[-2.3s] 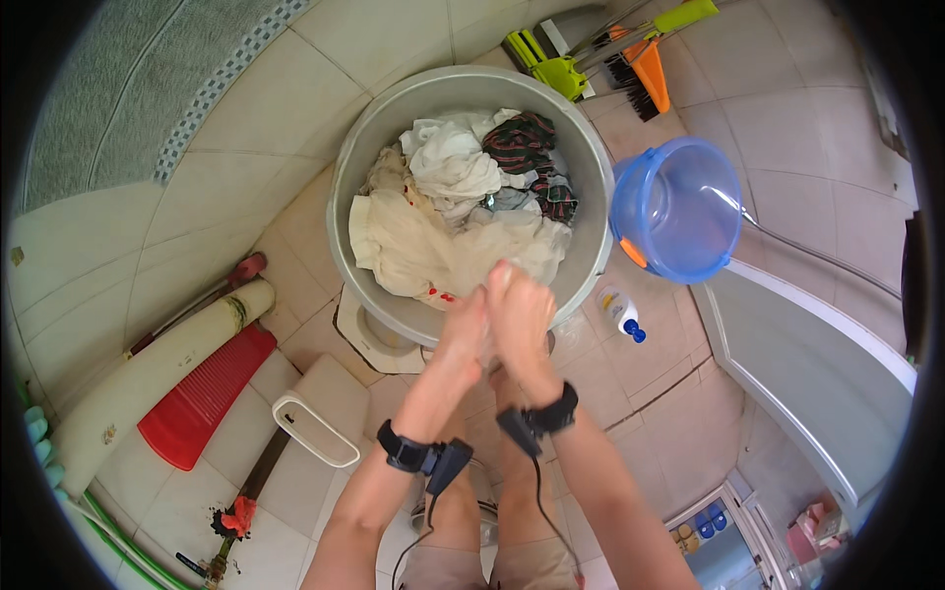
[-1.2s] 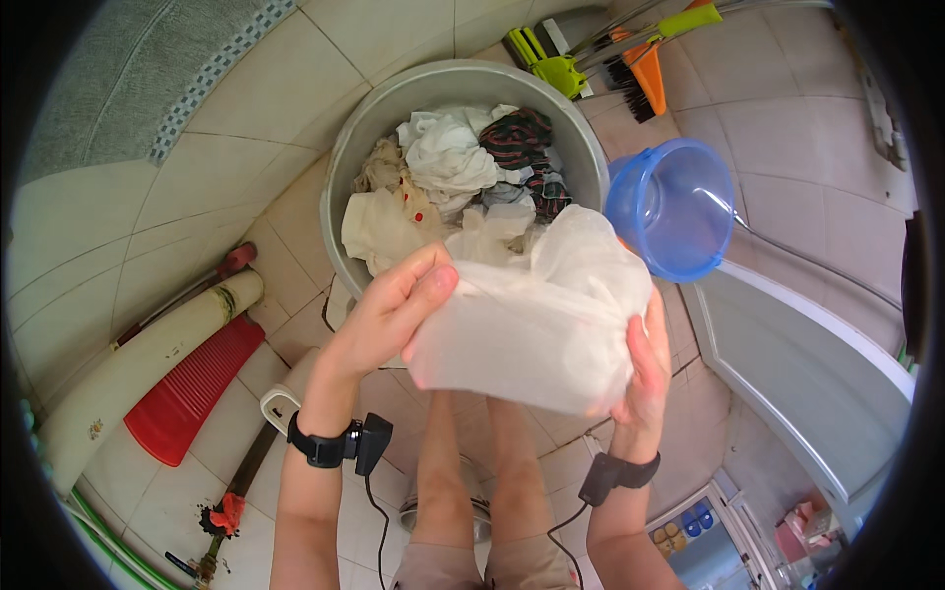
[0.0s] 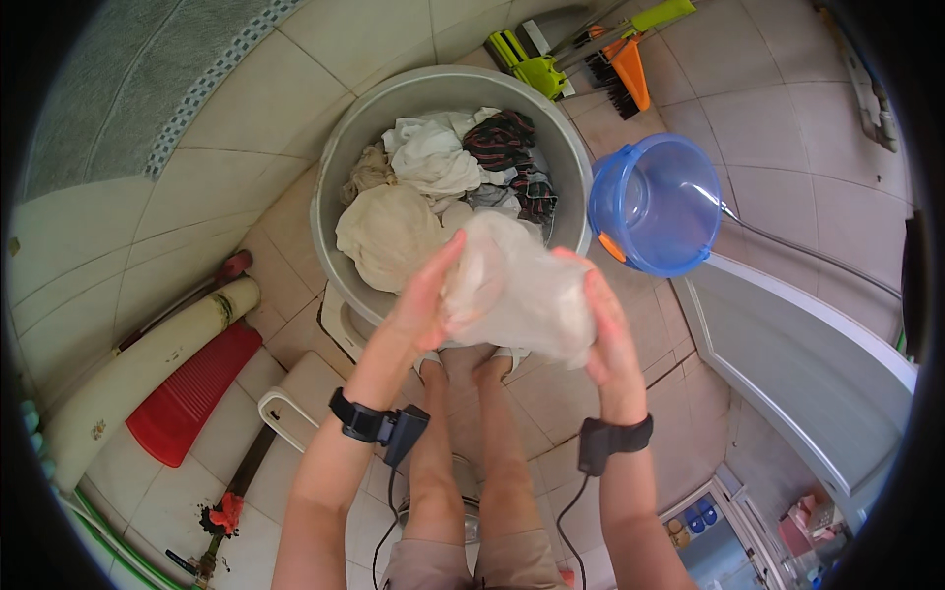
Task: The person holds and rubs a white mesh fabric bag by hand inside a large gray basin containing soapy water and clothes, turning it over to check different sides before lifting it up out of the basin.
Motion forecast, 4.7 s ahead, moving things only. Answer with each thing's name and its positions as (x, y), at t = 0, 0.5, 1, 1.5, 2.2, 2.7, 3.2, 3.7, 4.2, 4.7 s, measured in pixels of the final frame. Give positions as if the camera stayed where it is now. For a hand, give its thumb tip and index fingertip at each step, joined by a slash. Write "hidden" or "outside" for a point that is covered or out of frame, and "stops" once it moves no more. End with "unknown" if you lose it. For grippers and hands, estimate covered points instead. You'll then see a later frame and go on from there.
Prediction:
cream-white sheer mesh fabric: (475, 268) (456, 256) (468, 294) (433, 272) (469, 252) (469, 273) (483, 287) (489, 288) (474, 267) (468, 283)
left hand: (458, 239)/(493, 249) (490, 277)/(507, 291) (369, 386)/(381, 386) (342, 423)/(350, 424) (443, 196)/(449, 134) (466, 333)/(491, 322) (414, 362)/(421, 337) (370, 344)/(382, 307) (385, 334)/(401, 321) (386, 370)/(397, 365)
right hand: (594, 271)/(562, 257) (493, 294)/(500, 308) (593, 377)/(597, 308) (540, 399)/(532, 371) (516, 355)/(509, 347) (530, 336)/(510, 310) (619, 346)/(623, 322) (651, 337)/(653, 308) (602, 323)/(610, 302) (593, 334)/(599, 312)

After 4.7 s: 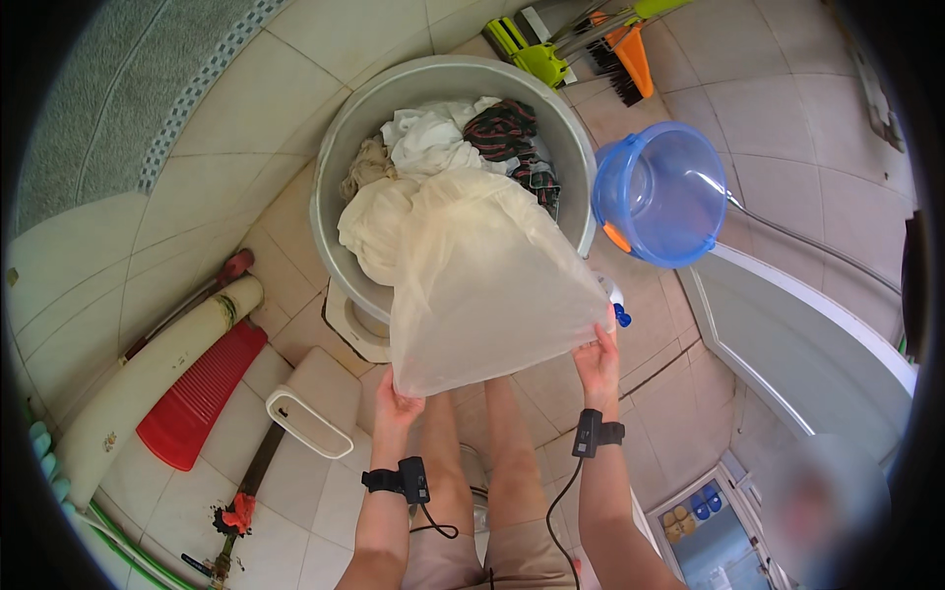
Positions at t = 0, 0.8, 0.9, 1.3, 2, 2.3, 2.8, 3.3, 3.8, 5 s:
left hand: (392, 365)/(403, 360) (376, 371)/(389, 360) (375, 370)/(390, 361) (373, 366)/(401, 360) (390, 372)/(402, 354) (404, 346)/(431, 338) (423, 339)/(441, 327) (453, 345)/(447, 321) (437, 305)/(455, 294) (438, 317)/(448, 304)
right hand: (598, 326)/(605, 303) (590, 337)/(581, 328) (587, 337)/(577, 329) (560, 340)/(547, 342) (562, 340)/(547, 331) (557, 331)/(532, 325) (548, 331)/(527, 322) (509, 341)/(498, 334) (519, 295)/(508, 307) (539, 291)/(528, 280)

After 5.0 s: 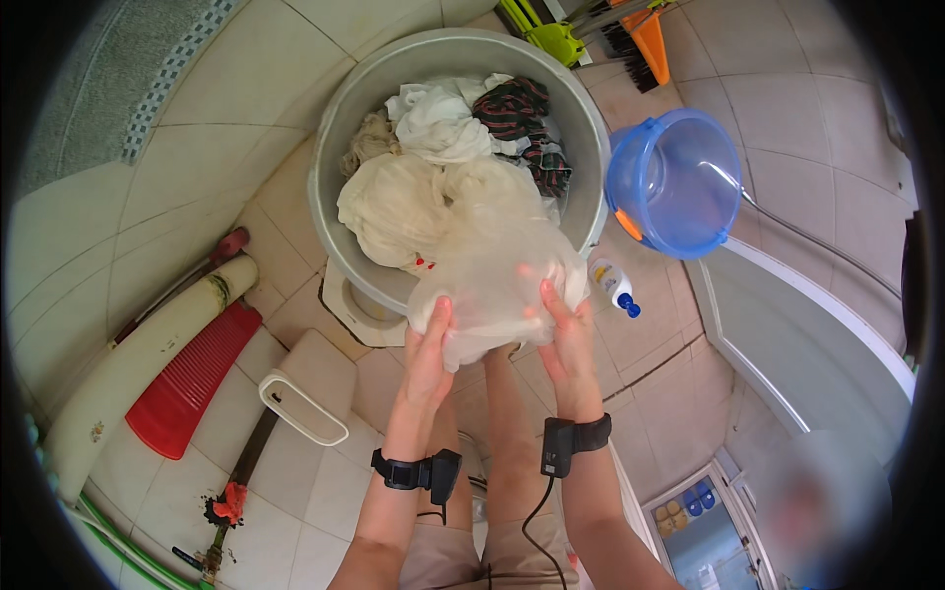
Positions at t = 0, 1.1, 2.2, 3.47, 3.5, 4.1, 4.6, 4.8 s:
cream-white sheer mesh fabric: (472, 254) (458, 235) (490, 296) (460, 242) (461, 246) (478, 275) (483, 259) (479, 265)
left hand: (442, 301)/(454, 288) (473, 297)/(489, 298) (382, 342)/(431, 290) (484, 362)/(490, 353) (489, 361)/(494, 352) (388, 314)/(435, 286) (365, 325)/(393, 293) (343, 325)/(360, 298)
right hand: (553, 277)/(540, 264) (472, 319)/(490, 325) (623, 338)/(610, 308) (483, 366)/(497, 387) (494, 350)/(505, 375) (626, 288)/(591, 266) (639, 310)/(626, 271) (626, 315)/(629, 283)

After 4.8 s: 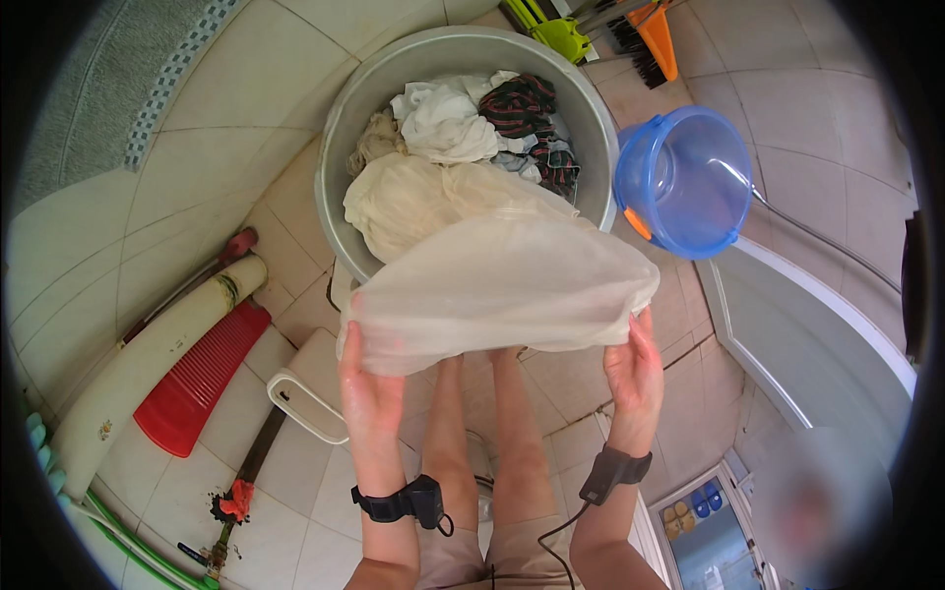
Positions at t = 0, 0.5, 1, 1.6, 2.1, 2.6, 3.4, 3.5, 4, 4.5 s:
cream-white sheer mesh fabric: (484, 265) (476, 266) (496, 275) (528, 318) (511, 262) (484, 260) (470, 284) (476, 279) (450, 246) (447, 239)
left hand: (348, 326)/(365, 299) (410, 335)/(415, 289) (452, 323)/(475, 299) (241, 286)/(223, 200) (290, 296)/(244, 241) (340, 339)/(323, 301) (438, 391)/(487, 395) (484, 412)/(506, 392) (513, 333)/(527, 330) (496, 336)/(520, 339)
right hand: (633, 317)/(637, 284) (609, 307)/(569, 305) (620, 351)/(604, 318) (761, 404)/(755, 362) (766, 356)/(764, 313) (728, 348)/(714, 312) (568, 377)/(555, 374) (570, 362)/(556, 362) (532, 307)/(545, 336) (506, 333)/(519, 348)

